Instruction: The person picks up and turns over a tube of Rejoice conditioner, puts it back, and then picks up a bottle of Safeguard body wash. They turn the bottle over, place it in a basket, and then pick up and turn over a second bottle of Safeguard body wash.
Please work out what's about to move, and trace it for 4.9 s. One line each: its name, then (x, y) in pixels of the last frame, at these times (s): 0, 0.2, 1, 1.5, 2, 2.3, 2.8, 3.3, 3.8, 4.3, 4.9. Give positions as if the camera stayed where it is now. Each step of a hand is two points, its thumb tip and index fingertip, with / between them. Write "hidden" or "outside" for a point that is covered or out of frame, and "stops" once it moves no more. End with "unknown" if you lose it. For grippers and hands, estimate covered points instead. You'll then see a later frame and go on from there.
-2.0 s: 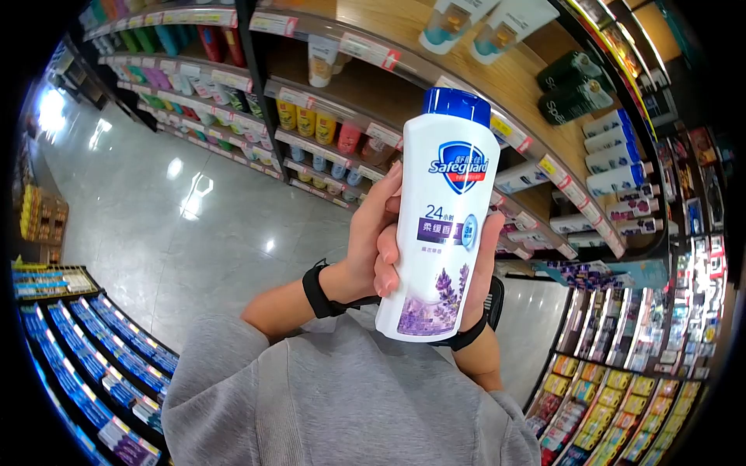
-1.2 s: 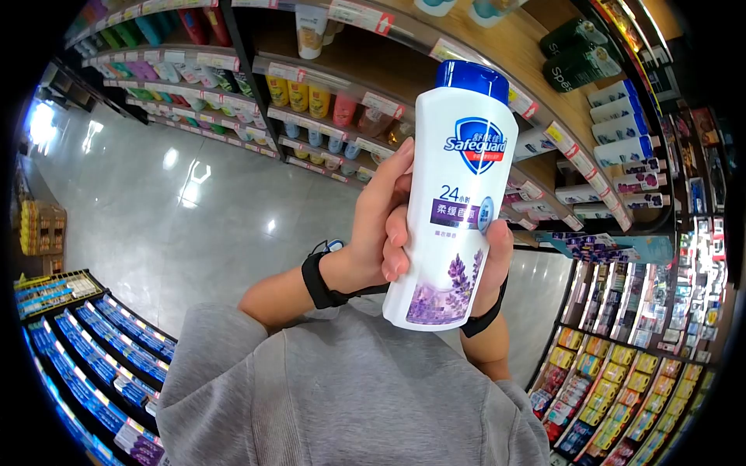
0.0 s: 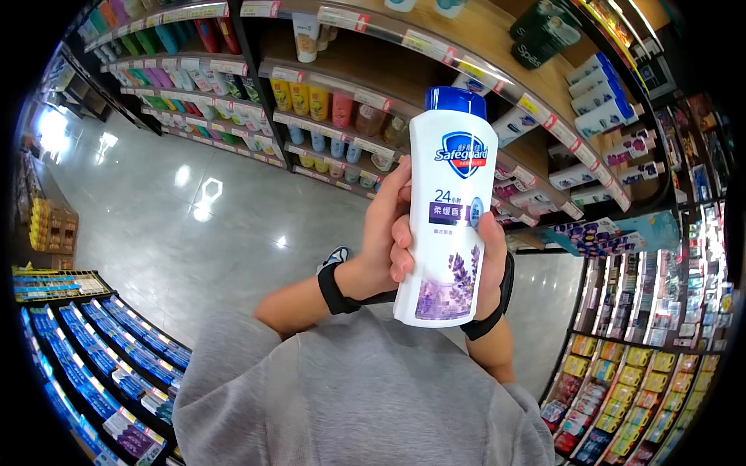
white lavender Safeguard body wash bottle with blue cap: (448, 209) (489, 263) (516, 357) (543, 365) (545, 362) (548, 368) (549, 366) (558, 366) (544, 356) (547, 354) (551, 367)
left hand: (401, 156)/(443, 177) (456, 221)/(484, 235) (495, 324)/(511, 331) (517, 359)/(517, 339) (516, 373)/(514, 333) (523, 383)/(521, 341) (514, 416)/(516, 341) (489, 408)/(544, 372) (482, 398)/(535, 359) (485, 392)/(537, 356) (498, 390)/(547, 360)
right hand: (498, 209)/(406, 195) (533, 268)/(451, 247) (546, 378)/(500, 356) (563, 392)/(533, 355) (561, 390)/(530, 356) (557, 398)/(528, 362) (569, 390)/(532, 354) (572, 383)/(547, 365) (557, 373)/(533, 355) (566, 374)/(543, 349) (558, 386)/(552, 359)

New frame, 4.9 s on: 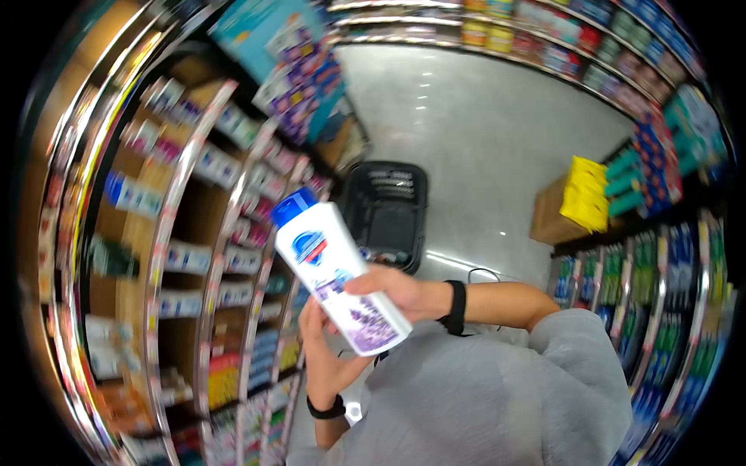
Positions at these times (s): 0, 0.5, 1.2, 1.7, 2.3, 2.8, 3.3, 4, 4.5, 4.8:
white lavender Safeguard body wash bottle with blue cap: (338, 275) (342, 288) (307, 304) (252, 344) (249, 354) (253, 349) (252, 351) (251, 345) (225, 349) (210, 355)
left hand: (377, 345)/(315, 297) (351, 352)/(305, 283) (333, 365)/(274, 311) (306, 387)/(245, 363) (305, 392)/(246, 373) (309, 390)/(250, 370) (311, 390)/(251, 370) (314, 385)/(250, 364) (285, 389)/(228, 371) (270, 392)/(216, 380)
right hand: (343, 288)/(316, 287) (334, 302)/(315, 289) (299, 315)/(284, 309) (250, 348)/(248, 349) (243, 346)/(247, 354) (249, 321)/(244, 353) (248, 340)/(250, 359) (247, 317)/(244, 354) (220, 342)/(226, 362) (205, 360)/(214, 371)

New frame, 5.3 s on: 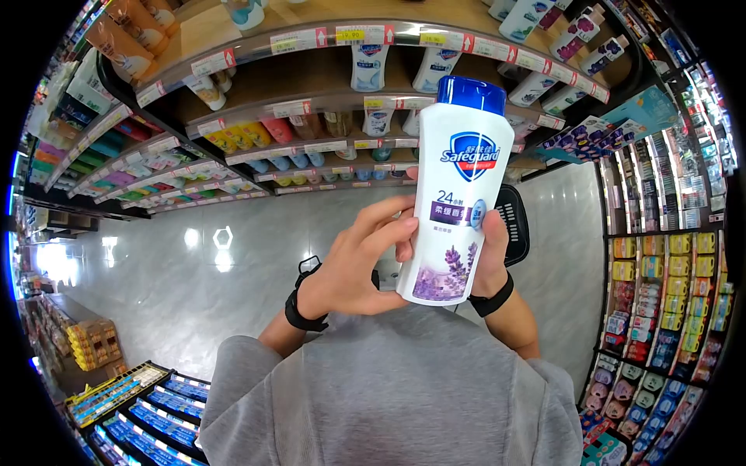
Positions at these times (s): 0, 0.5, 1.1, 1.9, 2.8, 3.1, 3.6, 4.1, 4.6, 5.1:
white lavender Safeguard body wash bottle with blue cap: (456, 192) (441, 181) (431, 186) (387, 162) (455, 164) (472, 165) (484, 159) (490, 159) (450, 159) (412, 148)
left hand: (415, 287)/(419, 220) (403, 281)/(400, 213) (393, 286)/(389, 220) (347, 272)/(338, 181) (422, 252)/(416, 149) (446, 262)/(430, 150) (472, 280)/(437, 145) (460, 268)/(458, 157) (436, 183)/(451, 155) (356, 144)/(441, 141)
right hand: (504, 211)/(405, 176) (491, 204)/(392, 161) (467, 213)/(384, 173) (417, 157)/(358, 152) (468, 186)/(430, 156) (498, 180)/(460, 154) (523, 163)/(472, 165) (529, 160)/(481, 154) (456, 212)/(475, 160) (428, 279)/(430, 259)

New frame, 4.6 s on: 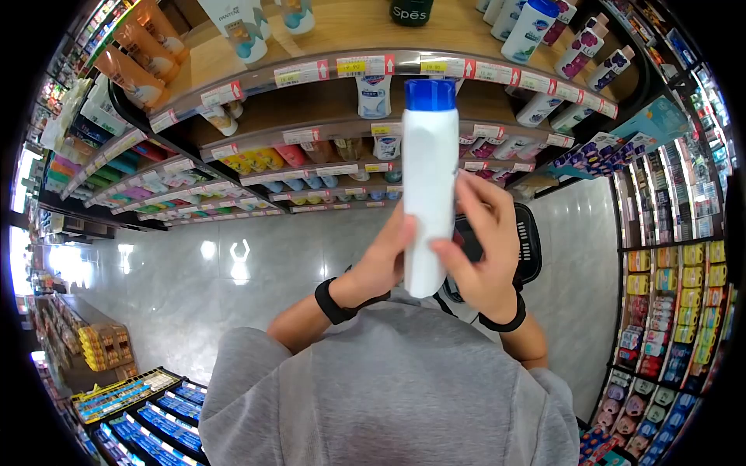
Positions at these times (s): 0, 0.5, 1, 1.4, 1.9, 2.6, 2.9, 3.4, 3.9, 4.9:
white lavender Safeguard body wash bottle with blue cap: (429, 189) (393, 179) (390, 178) (387, 177) (401, 180) (407, 187) (416, 201) (439, 212) (439, 213) (367, 188)
left hand: (412, 214)/(437, 182) (341, 175)/(425, 169) (337, 170)/(419, 163) (331, 170)/(421, 166) (349, 169)/(429, 167) (372, 187)/(422, 179) (385, 171)/(431, 177) (390, 182)/(449, 224) (389, 186)/(448, 227) (330, 191)/(398, 187)
right hand: (433, 241)/(451, 190) (410, 304)/(408, 286) (420, 295)/(420, 278) (423, 284)/(418, 265) (411, 282)/(399, 248) (428, 278)/(424, 240) (412, 262)/(400, 226) (420, 238)/(422, 179) (418, 244)/(422, 182) (396, 291)/(375, 272)

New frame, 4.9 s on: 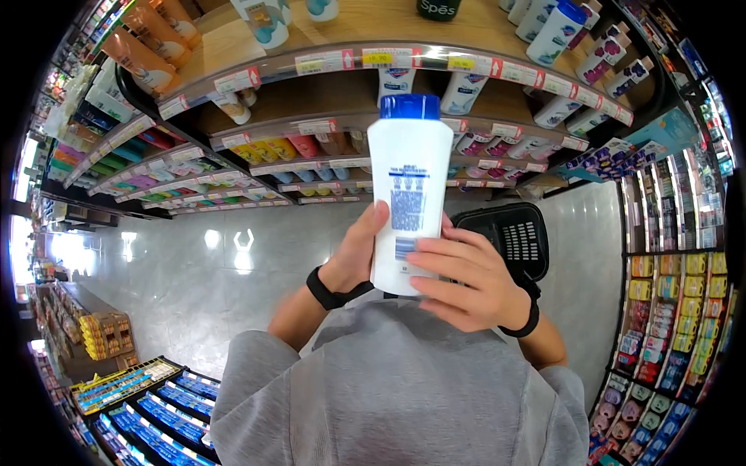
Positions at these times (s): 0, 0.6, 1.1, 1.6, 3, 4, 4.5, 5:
white lavender Safeguard body wash bottle with blue cap: (409, 196) (466, 205) (502, 235) (478, 224) (391, 242) (406, 250) (492, 276) (495, 268)
left hand: (374, 199)/(436, 194) (455, 257)/(447, 201) (452, 318)/(471, 259) (417, 261)/(470, 269) (352, 288)/(368, 245) (386, 247)/(386, 225) (397, 259)/(392, 246) (403, 257)/(394, 253)
right hand: (432, 300)/(416, 283) (443, 229)/(485, 162) (580, 233)/(497, 128) (545, 194)/(462, 115) (431, 257)/(432, 208) (433, 279)/(440, 264) (491, 291)/(495, 296) (493, 283)/(494, 289)

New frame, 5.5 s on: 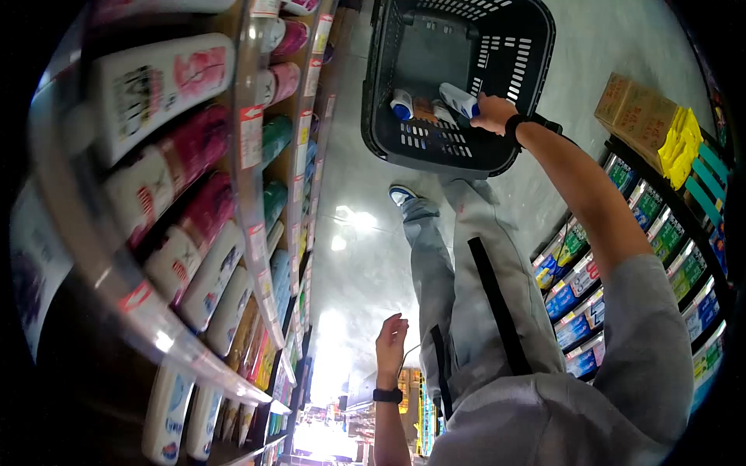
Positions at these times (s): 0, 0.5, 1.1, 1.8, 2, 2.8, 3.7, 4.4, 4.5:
white lavender Safeguard body wash bottle with blue cap: (460, 101) (461, 76) (455, 81) (461, 65) (465, 52) (461, 28) (464, 36) stops
left hand: (404, 325)/(401, 316) (415, 281)/(414, 275) (423, 256)/(425, 254) (422, 254)/(423, 251) (422, 252)/(424, 250) (418, 236)/(422, 235) (373, 314)/(374, 306) (390, 336)/(395, 333) (392, 335)/(395, 332)
right hand: (475, 121)/(483, 103) (475, 92)/(477, 78) (471, 87)/(468, 72) (474, 66)/(474, 57) (478, 50)/(475, 39) (474, 46)/(481, 32) (475, 195)/(479, 190) (509, 221)/(507, 216) (490, 242)/(489, 236)

